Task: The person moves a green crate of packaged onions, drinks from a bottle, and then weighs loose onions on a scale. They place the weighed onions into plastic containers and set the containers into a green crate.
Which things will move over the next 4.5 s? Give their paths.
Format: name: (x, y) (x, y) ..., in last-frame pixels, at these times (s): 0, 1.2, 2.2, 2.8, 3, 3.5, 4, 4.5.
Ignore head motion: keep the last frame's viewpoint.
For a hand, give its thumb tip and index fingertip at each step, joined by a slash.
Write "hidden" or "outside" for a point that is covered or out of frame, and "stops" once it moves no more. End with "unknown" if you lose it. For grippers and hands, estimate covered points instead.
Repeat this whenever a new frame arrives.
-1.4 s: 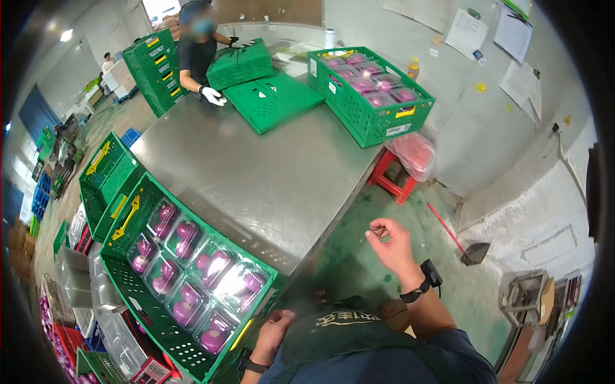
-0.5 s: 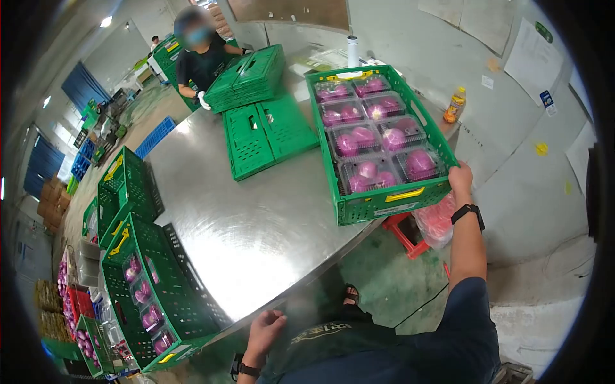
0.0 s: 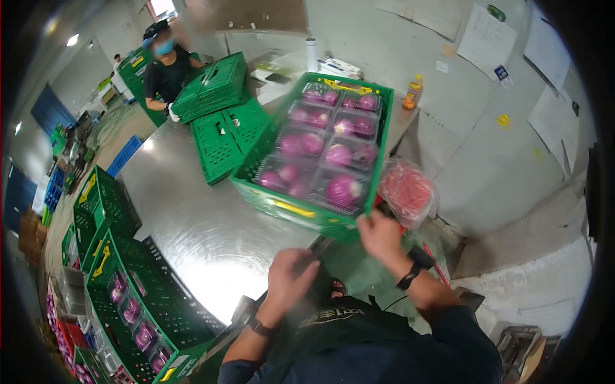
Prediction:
green crate of packaged onions: (319, 152) (267, 215) (230, 248) (235, 248) (226, 256) (211, 262) (190, 246) (165, 226)
left hand: (316, 265)/(307, 252) (193, 295)/(195, 292) (179, 299)/(157, 289) (184, 295)/(164, 283) (166, 297)/(153, 282) (258, 336)/(246, 336) (205, 318)/(201, 324) (157, 279)/(157, 289)
right hand: (361, 218)/(366, 219) (357, 184)/(349, 169) (306, 260)/(308, 243) (311, 195)/(316, 185) (313, 231)/(319, 216) (312, 267)/(313, 223) (267, 259)/(269, 213) (219, 234)/(214, 196)

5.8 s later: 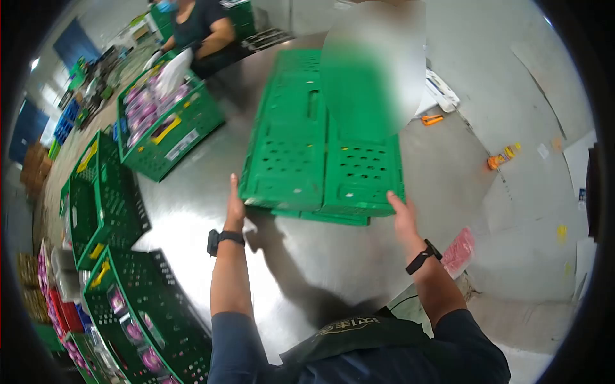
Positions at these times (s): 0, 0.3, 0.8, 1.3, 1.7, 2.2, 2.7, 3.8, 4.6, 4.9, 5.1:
stack of folded green crates: (325, 134) (338, 133) (389, 172) (420, 193) (418, 194) (433, 183) (420, 180) (416, 183) (410, 177) stops
orange drink bottle: (503, 157) (503, 157) (503, 157) (503, 157) (503, 157) (503, 157) (501, 156) (498, 179) (476, 280) (454, 297) (443, 313)
yellow bottle cap: (517, 147) (517, 147) (517, 147) (517, 147) (517, 147) (517, 147) (517, 145) hidden (520, 278) (501, 291) (495, 311)
left hand: (231, 176)/(246, 177) (239, 184)/(255, 181) (374, 268)/(372, 263) (417, 294)/(400, 280) (402, 288)/(400, 276) (424, 260)/(414, 250) (409, 264)/(398, 256) (407, 266)/(390, 258) (503, 299)/(500, 272) (488, 310)/(479, 290) (476, 327)/(467, 306)
right hand: (391, 193)/(388, 185) (404, 189)/(399, 179) (472, 191)/(465, 188) (490, 219)/(483, 215) (488, 222)/(485, 214) (490, 200)/(486, 191) (513, 151)/(519, 143) (511, 169)/(511, 161) (516, 287)/(519, 276) (498, 298)/(504, 289) (492, 322)/(497, 307)

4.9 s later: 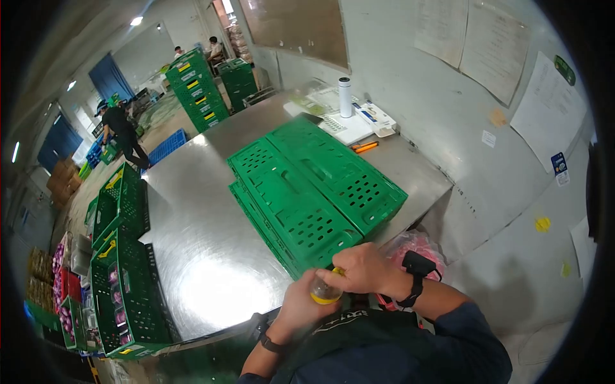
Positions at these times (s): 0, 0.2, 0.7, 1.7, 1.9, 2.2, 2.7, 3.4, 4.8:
orange drink bottle: (325, 290) (305, 300) (282, 329) (287, 324) (285, 324) (288, 325) (269, 311) (242, 323) (180, 309)
yellow bottle cap: (337, 273) (313, 288) (287, 322) (288, 323) (285, 322) (288, 321) (314, 283) hidden hidden
left hand: (341, 302)/(325, 274) (319, 316)/(307, 287) (283, 353)/(299, 321) (289, 347)/(291, 322) (288, 348)/(291, 321) (289, 348)/(291, 322) (276, 339)/(265, 298) (241, 370)/(213, 370) outside
right hand: (322, 275)/(348, 274) (300, 295)/(323, 287) (293, 331)/(284, 319) (294, 329)/(284, 321) (289, 331)/(278, 321) (292, 331)/(285, 319) (314, 294)/(309, 278) (330, 296)/(329, 279) (326, 299)/(326, 281)

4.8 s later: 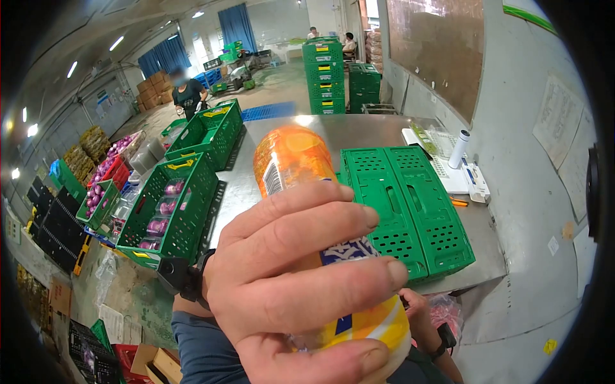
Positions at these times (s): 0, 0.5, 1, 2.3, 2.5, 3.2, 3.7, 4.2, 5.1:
orange drink bottle: (325, 250) (306, 263) (280, 276) (249, 322) (279, 343) (379, 302) (420, 293) (436, 289) (442, 295)
yellow bottle cap: hidden hidden hidden (365, 295) (382, 286) (401, 294) (459, 280) (476, 273) (478, 282)
left hand: (396, 341)/(400, 342) (378, 365)/outside (349, 381)/outside (278, 353)/(264, 341) (297, 358)/(309, 330) (375, 326)/(385, 303) (415, 316)/(426, 294) (434, 311)/(436, 287) (443, 314)/(440, 288)
right hand: (383, 308)/(392, 293) (379, 313)/(387, 299) (374, 316)/(383, 302) (370, 299)/(376, 286) (395, 287)/(399, 271) (402, 307)/(398, 293) (443, 296)/(441, 283) (459, 284)/(457, 271) (459, 294)/(460, 285)

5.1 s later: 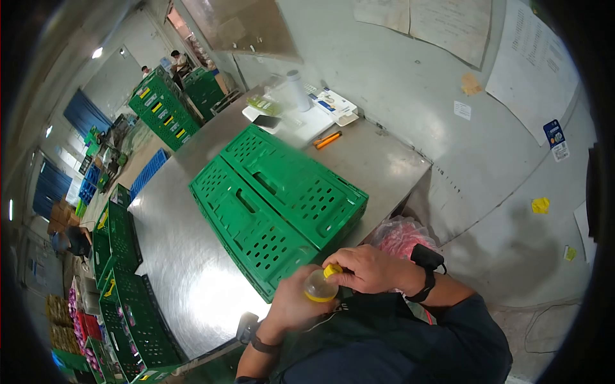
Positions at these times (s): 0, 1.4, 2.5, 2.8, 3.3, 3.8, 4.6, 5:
orange drink bottle: (321, 286) (417, 145) (403, 172) (403, 172) (403, 172) (403, 172) hidden hidden
yellow bottle cap: (332, 272) (425, 124) (409, 153) (409, 153) (409, 153) (409, 153) hidden hidden
left hand: (337, 303)/(321, 274) (316, 318)/(311, 318) outside outside outside outside outside outside
right hand: (331, 282)/(330, 268) (421, 127)/(427, 127) (267, 365)/(269, 361) outside outside outside outside/(110, 383) (101, 342)/(99, 338)

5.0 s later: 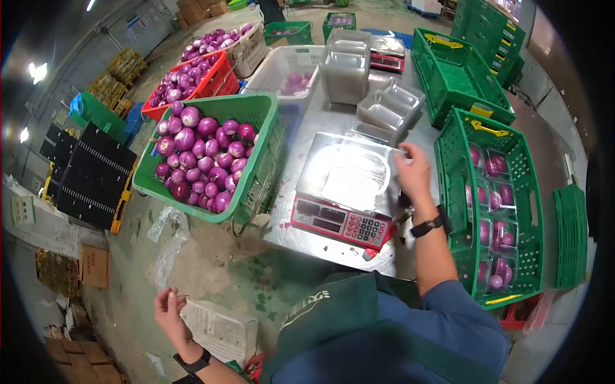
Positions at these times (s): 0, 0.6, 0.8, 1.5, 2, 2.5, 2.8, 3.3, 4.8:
large purple onion: hidden hidden hidden (247, 163) (232, 134) (289, 140) (325, 168) (338, 180) (331, 181)
left hand: (172, 293)/(170, 288) (173, 174)/(172, 171) (184, 155)/(181, 152) (243, 184)/(246, 164) (231, 128)/(241, 127) (253, 195)/(259, 188) (260, 197)/(265, 185) (252, 128)/(256, 131) (276, 148)/(274, 135)
right hand: (398, 158)/(401, 146) (402, 131)/(405, 119) (419, 122)/(427, 115) (370, 178)/(375, 170) (237, 149)/(242, 123) (276, 147)/(301, 124) (312, 169)/(340, 153) (325, 180)/(354, 167) (316, 183)/(345, 168)

